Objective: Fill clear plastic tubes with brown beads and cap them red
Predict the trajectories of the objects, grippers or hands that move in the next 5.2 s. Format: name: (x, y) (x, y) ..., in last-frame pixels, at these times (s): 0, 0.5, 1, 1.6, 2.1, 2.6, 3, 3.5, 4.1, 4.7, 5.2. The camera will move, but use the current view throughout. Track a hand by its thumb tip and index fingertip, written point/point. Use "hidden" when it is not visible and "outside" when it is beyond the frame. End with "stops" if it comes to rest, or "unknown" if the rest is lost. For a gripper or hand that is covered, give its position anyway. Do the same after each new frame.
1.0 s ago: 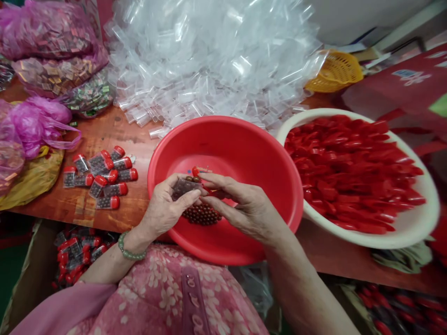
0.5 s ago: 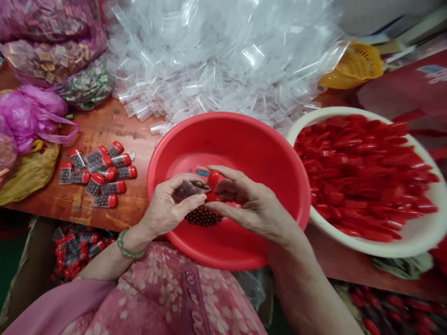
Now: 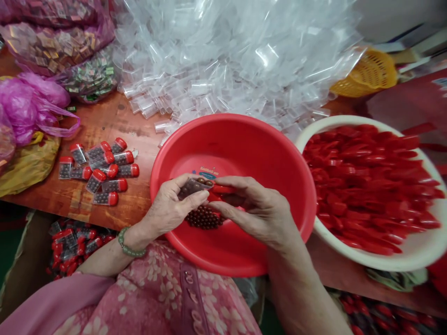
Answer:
clear plastic tube: (194, 189) (190, 183) (195, 187) (200, 186) (198, 186) (193, 181) (195, 180) (198, 180) (201, 187) (199, 183) (198, 188)
red plastic cap: (220, 190) (233, 177) (212, 171) (231, 168) (216, 166) (229, 157) (232, 163) (237, 166) (227, 176) (245, 173) (209, 176)
left hand: (212, 193)/(212, 185) (178, 157)/(207, 182) (199, 177)/(205, 187) (204, 178)/(212, 187) (202, 175)/(212, 186) (200, 192)/(209, 169) (209, 194)/(217, 176) (218, 194)/(223, 178) (222, 195)/(222, 183) (214, 189)/(216, 183) (224, 195)/(219, 192)
right hand: (211, 207)/(213, 182) (230, 181)/(238, 172) (214, 176)/(211, 168) (234, 174)/(227, 164) (216, 172)/(210, 161) (228, 163)/(237, 146) (231, 169)/(246, 152) (234, 175)/(246, 158) (229, 184)/(236, 168) (242, 183)/(246, 166) (211, 184)/(216, 173)

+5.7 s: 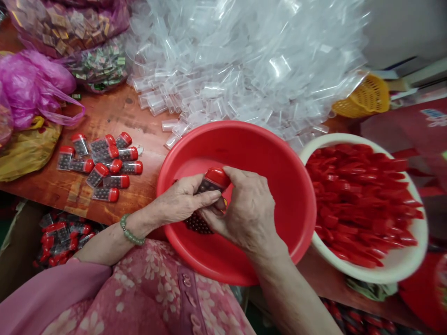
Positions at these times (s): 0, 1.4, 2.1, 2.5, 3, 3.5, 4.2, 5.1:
clear plastic tube: (210, 191) (218, 196) (223, 203) (215, 200) (218, 200) (213, 191) hidden (94, 118)
red plastic cap: (217, 177) (224, 177) (231, 186) (230, 186) (232, 190) (222, 175) hidden (102, 111)
left hand: (235, 195)/(219, 199) (227, 188)/(233, 200) (242, 193)/(241, 203) (235, 188)/(231, 203) (238, 189)/(226, 208) (228, 176)/(229, 196) (223, 163)/(229, 202) (169, 127)/(175, 122)
right hand: (198, 200)/(218, 168) (198, 209)/(223, 157) (204, 218)/(225, 172) (230, 189)/(229, 179) (229, 195)/(231, 191) (197, 205)/(221, 158) (203, 203)/(225, 162) (220, 190)/(214, 181)

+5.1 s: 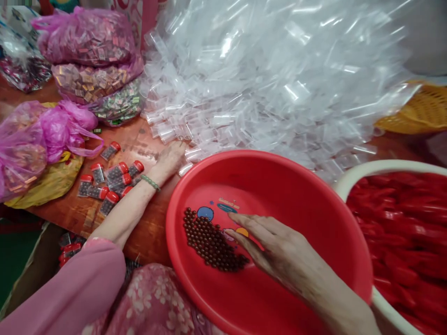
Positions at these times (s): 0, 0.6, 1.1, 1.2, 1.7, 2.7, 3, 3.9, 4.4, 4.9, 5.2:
clear plastic tube: hidden (245, 194) hidden hidden hidden (242, 239) (261, 243) (254, 227) (265, 237) (263, 230) (263, 238)
red plastic cap: hidden hidden hidden hidden hidden hidden hidden hidden hidden (439, 282) (350, 238)
red plastic basin: (265, 242) (265, 242) (265, 230) (266, 230) (271, 228) (260, 245) stops
left hand: (181, 154)/(188, 149) (239, 217)/(226, 152) (197, 202)/(191, 168) (196, 198)/(192, 170) (198, 204)/(196, 174) (244, 250)/(249, 219) (256, 257)/(258, 237) (274, 260)/(271, 218) (282, 253)/(283, 235) (291, 254)/(286, 233) (306, 269)/(282, 240)
right hand: (235, 230)/(229, 217) (230, 213)/(233, 184) (238, 221)/(236, 223) (224, 228)/(225, 238) (190, 255)/(187, 243) (250, 262)/(231, 243) (269, 273)/(253, 233) unknown

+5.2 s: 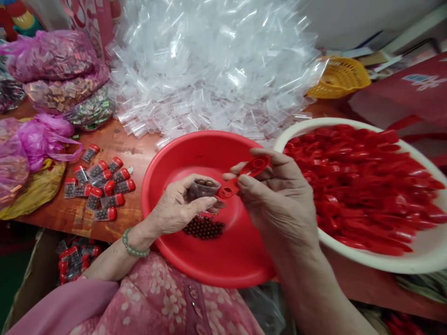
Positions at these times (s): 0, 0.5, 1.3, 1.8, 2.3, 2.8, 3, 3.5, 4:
clear plastic tube: (203, 190) (190, 188) (199, 189) (198, 189) (193, 187) (194, 187) (192, 186) (197, 186) (187, 194)
red plastic cap: (248, 173) (210, 195) (232, 165) (227, 170) (206, 176) (201, 176) (201, 177) (206, 178) (191, 179)
left hand: (225, 201)/(217, 189) (213, 198)/(208, 189) (217, 198)/(220, 190) (215, 198)/(221, 191) (212, 197)/(214, 196) (209, 194)/(206, 198) (210, 195)/(208, 200) (216, 195)/(209, 199) (191, 159)/(211, 184)
right hand: (236, 177)/(253, 152) (216, 201)/(206, 187) (235, 168)/(239, 152) (227, 175)/(231, 159) (211, 184)/(208, 168) (207, 183)/(201, 173) (201, 192)/(196, 173) (191, 198)/(199, 166) (180, 209)/(184, 167)

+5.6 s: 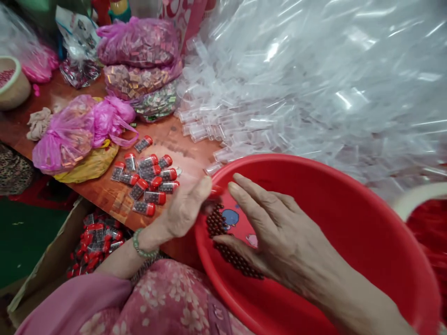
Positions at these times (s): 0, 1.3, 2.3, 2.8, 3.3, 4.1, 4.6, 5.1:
clear plastic tube: (209, 202) (145, 165) stops
red plastic cap: (215, 191) (153, 160) stops
clear plastic tube: hidden hidden hidden hidden (250, 220) (265, 206) (258, 200) (248, 199)
left hand: (211, 177)/(215, 207) (220, 155)/(223, 146) (215, 227)/(230, 220) (227, 239)/(228, 244) (245, 204)/(257, 201) (277, 216)/(284, 204) (269, 212)/(275, 206) (266, 211)/(258, 201)
right hand: (220, 225)/(225, 186) (269, 191)/(260, 181) (281, 249)/(271, 251) (229, 243)/(231, 252) (238, 231)/(241, 205) (267, 223)/(265, 188) unknown

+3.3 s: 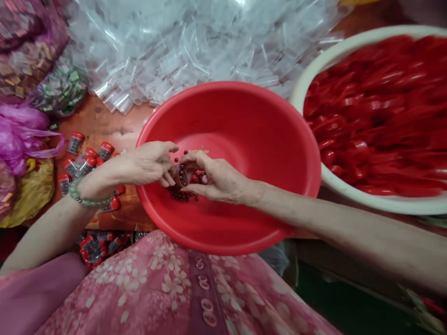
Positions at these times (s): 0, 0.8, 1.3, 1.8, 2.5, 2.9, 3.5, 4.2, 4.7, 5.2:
clear plastic tube: (189, 175) (178, 163) (168, 161) (165, 164) (166, 163) (183, 154) (216, 163) (215, 162) (205, 173) (193, 171)
red plastic cap: hidden hidden hidden hidden hidden hidden hidden (308, 123) (295, 139) (220, 167)
left hand: (174, 165)/(184, 156) (186, 168)/(194, 152) (179, 169)/(181, 161) (179, 168)/(174, 161) (179, 174)/(182, 155) (201, 165)/(204, 155) (234, 170)/(230, 158) (233, 183)/(230, 148) (234, 188)/(223, 168) (211, 179)/(211, 161)
right hand: (183, 189)/(177, 166) (186, 177)/(170, 147) unknown

